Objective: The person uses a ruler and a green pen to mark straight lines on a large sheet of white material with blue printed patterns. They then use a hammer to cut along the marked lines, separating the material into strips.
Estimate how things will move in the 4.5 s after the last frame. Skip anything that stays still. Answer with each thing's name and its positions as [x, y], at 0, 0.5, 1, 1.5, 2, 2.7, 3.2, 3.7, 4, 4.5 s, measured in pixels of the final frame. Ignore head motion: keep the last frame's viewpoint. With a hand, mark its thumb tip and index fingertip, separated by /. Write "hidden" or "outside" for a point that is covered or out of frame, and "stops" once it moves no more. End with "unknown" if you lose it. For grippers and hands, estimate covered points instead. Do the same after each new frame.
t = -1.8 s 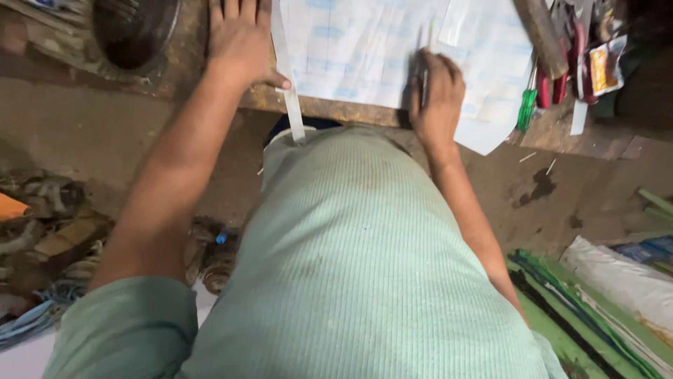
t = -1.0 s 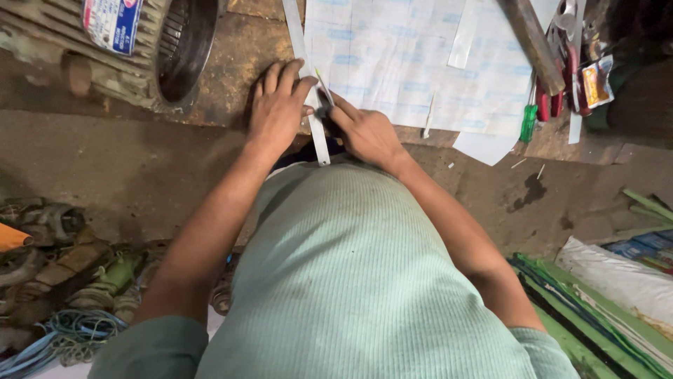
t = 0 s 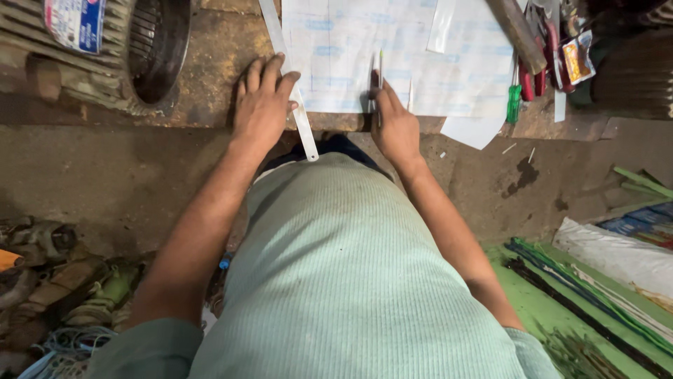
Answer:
pen with green ends: [381, 84] [400, 87] [439, 86] [470, 86] [503, 84] [542, 76] [526, 52] [497, 7] outside outside
steel ruler: [286, 66] [295, 50] [342, 62] [371, 48] [349, 57] [322, 67] [302, 77] [291, 80] [285, 76] [256, 30]
large white sheet with blue print: [394, 32] [394, 32] [394, 32] [394, 32] [394, 32] [475, 8] outside outside outside outside
small folded white strip: [442, 21] [442, 21] [442, 21] [442, 21] [442, 21] [442, 21] [426, 15] outside outside outside
left hand: [296, 107]/[295, 74] [352, 84]/[351, 49] [402, 56]/outside [424, 61]/[426, 22] [416, 52]/[416, 17] [398, 26]/outside [375, 54]/[371, 23] [374, 54]/[370, 24] [369, 27]/[365, 14] outside
right hand: [380, 109]/[376, 93] [395, 116]/[390, 95] [429, 115]/[431, 95] [458, 110]/[464, 87] [494, 101]/[496, 87] [522, 97]/[534, 77] [513, 75]/[520, 53] [493, 35]/[493, 9] outside outside

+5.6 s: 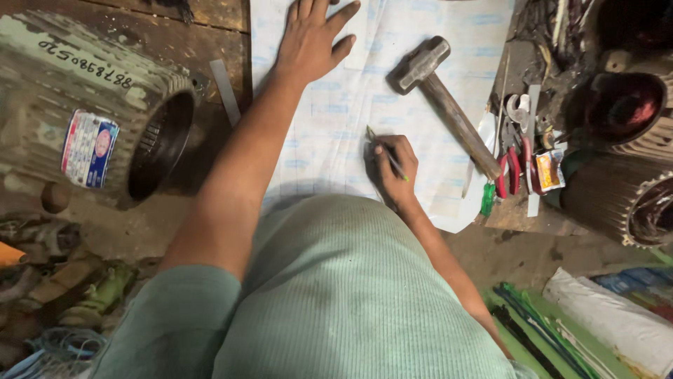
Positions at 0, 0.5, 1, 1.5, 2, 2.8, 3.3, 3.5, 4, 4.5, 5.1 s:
pen with green ends: [387, 154] [389, 137] [386, 89] outside [397, 79] [388, 203] [378, 165] [371, 173] [386, 249] [394, 281] [374, 268]
small folded white strip: [363, 29] [361, 29] [360, 29] [359, 24] [365, 39] [354, 148] [355, 147] [354, 147] [352, 192] [358, 225] [355, 221]
right hand: [378, 147]/[380, 137] [380, 131]/[381, 121] [379, 77]/[383, 69] outside [383, 70]/[388, 68] [379, 194]/[381, 182] [371, 160]/[374, 153] [364, 163]/[367, 156] [374, 240]/[376, 231] [384, 274]/[387, 265] [370, 264]/[373, 256]

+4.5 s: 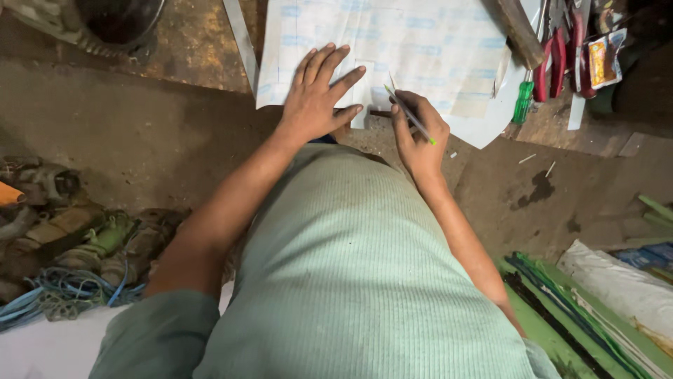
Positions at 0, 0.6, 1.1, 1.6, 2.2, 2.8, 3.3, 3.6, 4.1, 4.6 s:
pen with green ends: [410, 115] [384, 109] [372, 116] [397, 91] [402, 91] [408, 90] stops
steel ruler: [238, 26] [238, 26] [238, 26] [232, 12] [513, 36] [343, 27] [358, 21] stops
large white sheet with blue print: [389, 26] [389, 26] [389, 26] [419, 17] [415, 13] [402, 8] [390, 17] stops
small folded white strip: [364, 95] [361, 96] [370, 83] [465, 47] stops
left hand: [359, 107]/[362, 68] [356, 112]/[363, 72] [331, 81]/[341, 54] [265, 84]/[206, 38] [432, 116]/[428, 102] [357, 49]/outside [383, 28]/outside [384, 30]/outside [371, 69]/outside [374, 70]/outside
right hand: [397, 105]/[402, 93] [378, 103]/[382, 89] [375, 108]/[373, 86] [380, 95]/[391, 72] [356, 114]/[347, 91] [381, 97]/[401, 79] [374, 104]/[402, 79] stops

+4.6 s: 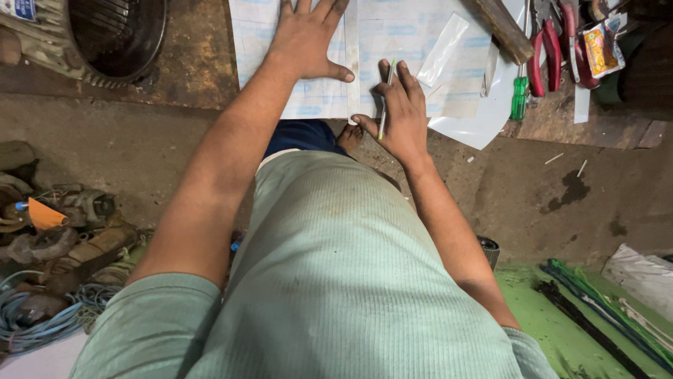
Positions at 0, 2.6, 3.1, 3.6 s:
pen with green ends: [386, 100] [389, 100] [378, 114] hidden
right hand: [353, 117]/[379, 91] [364, 111]/[377, 85] [367, 108]/[370, 95] unknown

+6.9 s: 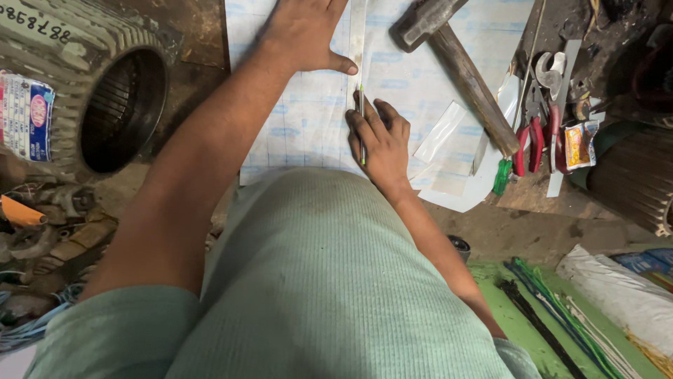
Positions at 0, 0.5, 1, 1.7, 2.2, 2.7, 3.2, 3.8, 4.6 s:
pen with green ends: [362, 125] [374, 118] [368, 89] outside [377, 152] [373, 208] [364, 226] [354, 246] [139, 228]
steel ruler: hidden hidden hidden [348, 25] [349, 60] [350, 96] [350, 96] [350, 96] hidden
small folded white strip: [440, 132] [440, 132] [440, 132] [440, 132] [440, 132] [440, 132] [440, 132] [391, 179] [201, 131]
right hand: [354, 132]/[352, 113] [361, 117]/[364, 94] [363, 82]/[368, 67] outside [355, 146]/[358, 133] [369, 227]/[379, 216] [450, 195]/[454, 188] [358, 260]/[363, 249] [151, 195]/[146, 177]

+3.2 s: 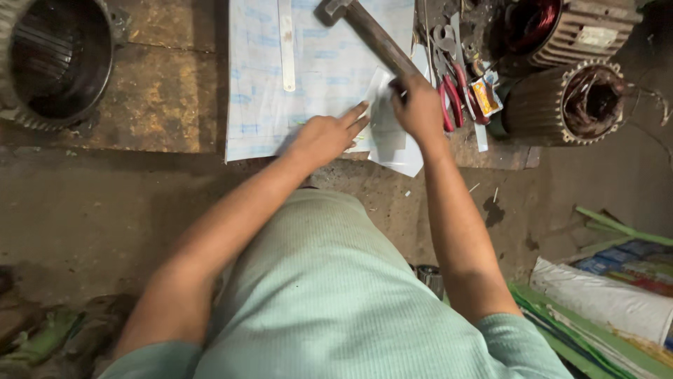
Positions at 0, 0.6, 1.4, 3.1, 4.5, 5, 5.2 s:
pen with green ends: [316, 124] [309, 145] [58, 160] [92, 167] [90, 164] stops
small folded white strip: [375, 93] [342, 134] [140, 95] hidden hidden [114, 84] hidden
left hand: [348, 137]/[363, 116] [306, 150]/[299, 141] [83, 150]/[81, 144] [113, 164]/[113, 159] [110, 161]/[112, 159] stops
right hand: [392, 90]/[394, 82] [315, 157]/[317, 136] [74, 87]/[70, 63] unknown

